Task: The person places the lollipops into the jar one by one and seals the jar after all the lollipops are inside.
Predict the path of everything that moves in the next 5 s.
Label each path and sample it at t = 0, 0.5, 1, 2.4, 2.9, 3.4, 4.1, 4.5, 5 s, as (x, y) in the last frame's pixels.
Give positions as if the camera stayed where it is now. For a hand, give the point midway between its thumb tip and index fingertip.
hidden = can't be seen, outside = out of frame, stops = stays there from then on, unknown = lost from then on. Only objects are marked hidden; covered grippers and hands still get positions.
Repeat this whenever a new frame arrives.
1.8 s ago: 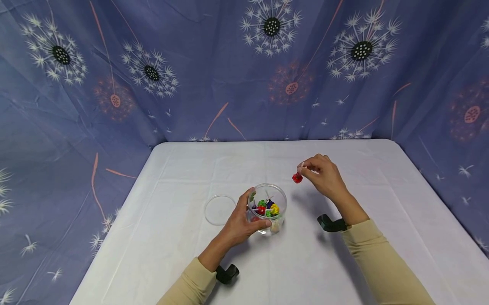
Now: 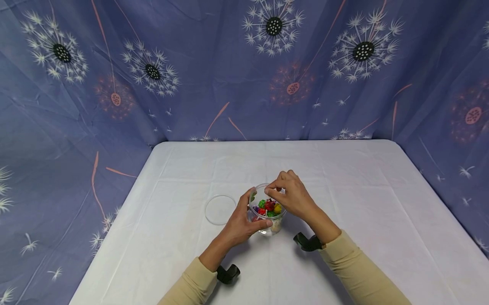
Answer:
clear round jar lid: (221, 210) (221, 210) (221, 210) (221, 210) (221, 210) (222, 210) (222, 209) (223, 205) (233, 202)
left hand: (266, 205) (267, 205) (268, 205) (259, 205) (230, 204) (221, 209) (222, 211) (224, 206) (231, 204)
right hand: (270, 192) (278, 188) (289, 195) (277, 207) stops

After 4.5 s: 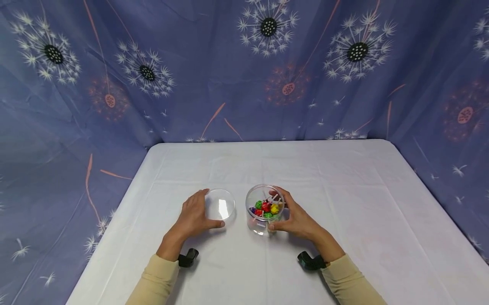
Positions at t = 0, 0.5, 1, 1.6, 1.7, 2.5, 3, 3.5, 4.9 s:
clear round jar lid: (219, 206) (229, 203) (229, 198) (248, 191) (252, 191) (266, 198) stops
left hand: (220, 207) (227, 205) (230, 198) (255, 191) (258, 190) (271, 199) (269, 200) (265, 204) (265, 204)

